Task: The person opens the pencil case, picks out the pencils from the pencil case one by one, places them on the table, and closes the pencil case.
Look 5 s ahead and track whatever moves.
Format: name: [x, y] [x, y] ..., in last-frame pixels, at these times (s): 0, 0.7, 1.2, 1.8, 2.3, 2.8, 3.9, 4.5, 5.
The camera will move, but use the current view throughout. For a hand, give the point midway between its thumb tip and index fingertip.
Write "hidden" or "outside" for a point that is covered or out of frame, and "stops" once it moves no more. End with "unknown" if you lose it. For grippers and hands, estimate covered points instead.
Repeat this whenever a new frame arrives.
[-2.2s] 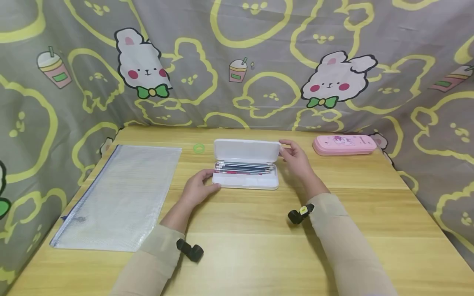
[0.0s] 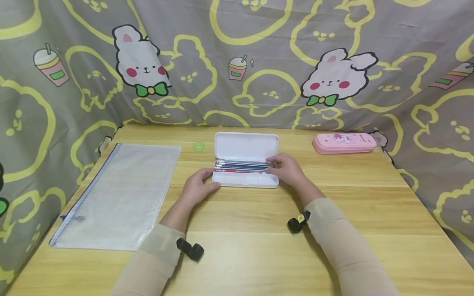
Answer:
teal striped pencil: hidden [248, 162] [262, 161] [314, 165] [323, 167] stops
right hand: [267, 165] [266, 166] [284, 165] [337, 172] [345, 173] [342, 169] [269, 166] stops

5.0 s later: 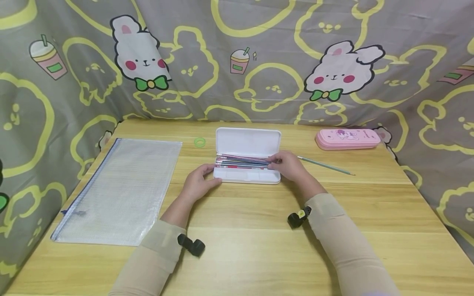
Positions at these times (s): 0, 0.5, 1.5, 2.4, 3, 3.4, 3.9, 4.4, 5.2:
dark blue striped pencil: [247, 158] [261, 157] [323, 165] [324, 168] stops
right hand: [268, 164] [283, 162] [346, 172] [345, 175] [337, 169] [306, 163] [273, 161] [265, 163] [264, 164]

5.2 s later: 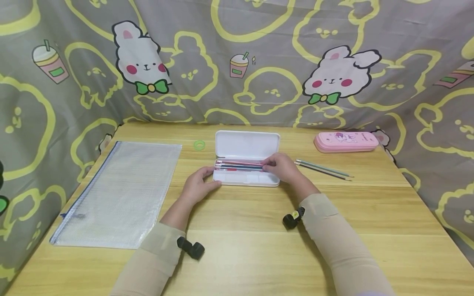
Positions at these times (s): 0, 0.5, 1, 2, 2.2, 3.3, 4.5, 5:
red striped pencil: [246, 163] [250, 161] [274, 160] [322, 175] [322, 175] hidden [323, 175] [323, 175]
right hand: [263, 167] [267, 166] [296, 166] [343, 181] [343, 182] [311, 169] [260, 167] [260, 168]

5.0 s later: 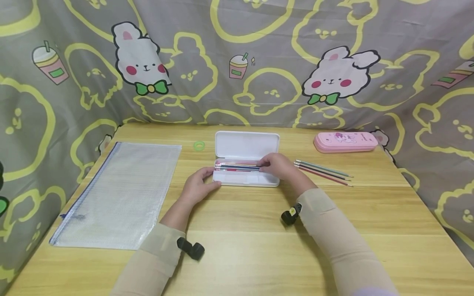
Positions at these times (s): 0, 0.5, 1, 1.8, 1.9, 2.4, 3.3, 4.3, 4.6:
black striped pencil: [245, 168] [246, 168] [248, 166] [292, 166] [303, 168] [324, 178] stops
right hand: [259, 168] [260, 168] [263, 168] [311, 171] [322, 174] [342, 184] [335, 179] [271, 167] [266, 167]

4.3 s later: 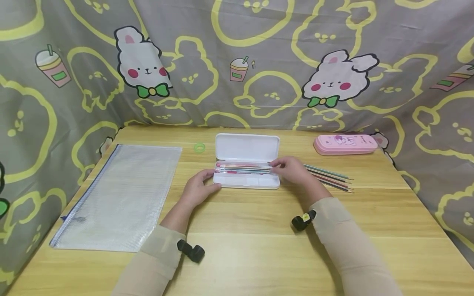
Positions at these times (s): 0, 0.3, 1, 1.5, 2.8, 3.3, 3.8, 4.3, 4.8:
green striped pencil: hidden [246, 169] [247, 168] [248, 168] [316, 174] [323, 183] [325, 185] stops
right hand: [271, 169] [266, 169] [265, 171] [268, 169] [336, 181] [343, 190] [344, 194] [343, 193] [312, 179]

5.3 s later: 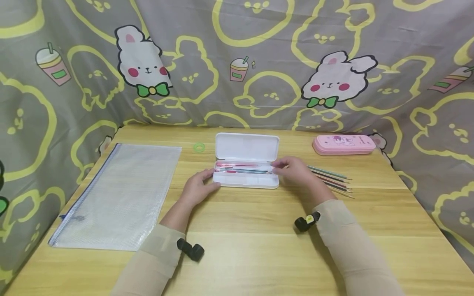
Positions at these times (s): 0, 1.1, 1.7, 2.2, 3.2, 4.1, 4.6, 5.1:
dark blue striped pencil: hidden [245, 168] [246, 168] [252, 164] [317, 176] [324, 189] stops
right hand: [273, 169] [260, 172] [261, 171] [271, 168] [331, 184] [338, 196] [338, 197] [331, 192]

